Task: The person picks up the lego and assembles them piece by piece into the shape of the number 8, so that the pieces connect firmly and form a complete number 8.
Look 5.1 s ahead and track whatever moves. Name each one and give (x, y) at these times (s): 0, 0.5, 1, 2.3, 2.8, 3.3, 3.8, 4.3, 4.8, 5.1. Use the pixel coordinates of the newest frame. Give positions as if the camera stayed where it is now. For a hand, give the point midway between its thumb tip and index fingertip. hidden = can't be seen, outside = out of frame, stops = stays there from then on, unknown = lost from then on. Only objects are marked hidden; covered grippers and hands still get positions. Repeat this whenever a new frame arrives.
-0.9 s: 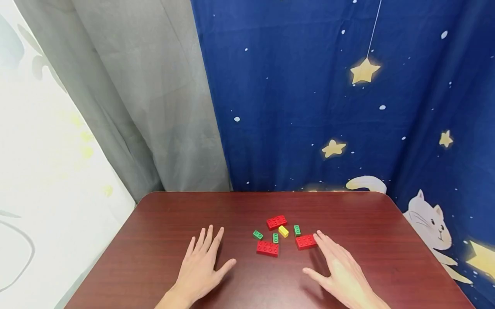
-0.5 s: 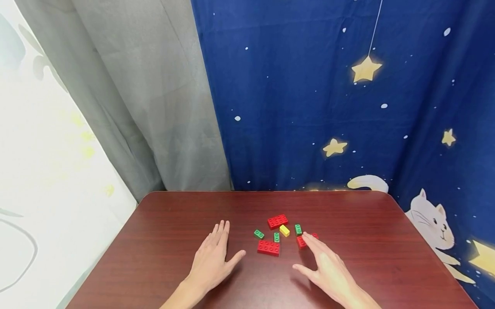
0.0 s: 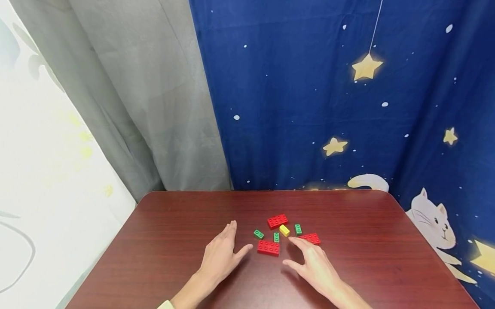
left hand: (238, 234) (248, 234) (252, 233) (256, 233) (257, 233) (256, 234) (254, 230) (255, 233) (257, 238) (259, 241)
right hand: (282, 251) (275, 251) (271, 251) (273, 250) stops

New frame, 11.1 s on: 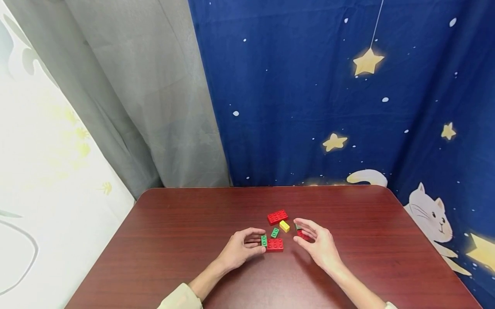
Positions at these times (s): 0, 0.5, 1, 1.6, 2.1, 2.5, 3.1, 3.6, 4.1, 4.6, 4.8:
right hand: (290, 231) (295, 226) (297, 220) stops

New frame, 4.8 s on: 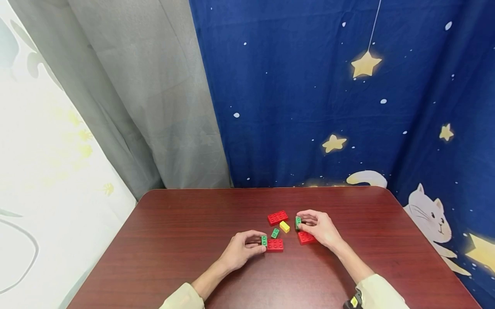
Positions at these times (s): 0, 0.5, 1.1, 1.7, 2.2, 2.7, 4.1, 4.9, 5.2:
small green lego brick: (299, 221) (297, 219) (292, 220) (284, 227) (281, 234) (281, 239) stops
right hand: (294, 222) (293, 218) (288, 220) (280, 228) (277, 233) (276, 238) (274, 241) stops

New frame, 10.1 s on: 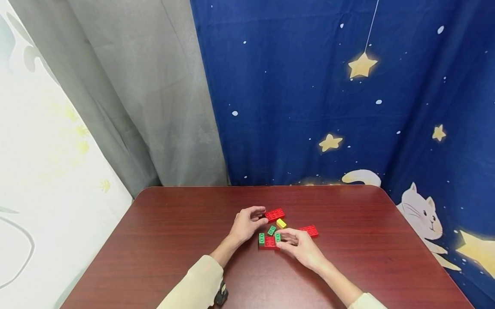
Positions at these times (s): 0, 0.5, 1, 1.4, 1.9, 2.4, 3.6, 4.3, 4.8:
large red lego brick: (275, 215) (275, 215) (275, 214) (275, 214) (274, 214) (275, 215) (274, 215) (268, 215) (268, 222)

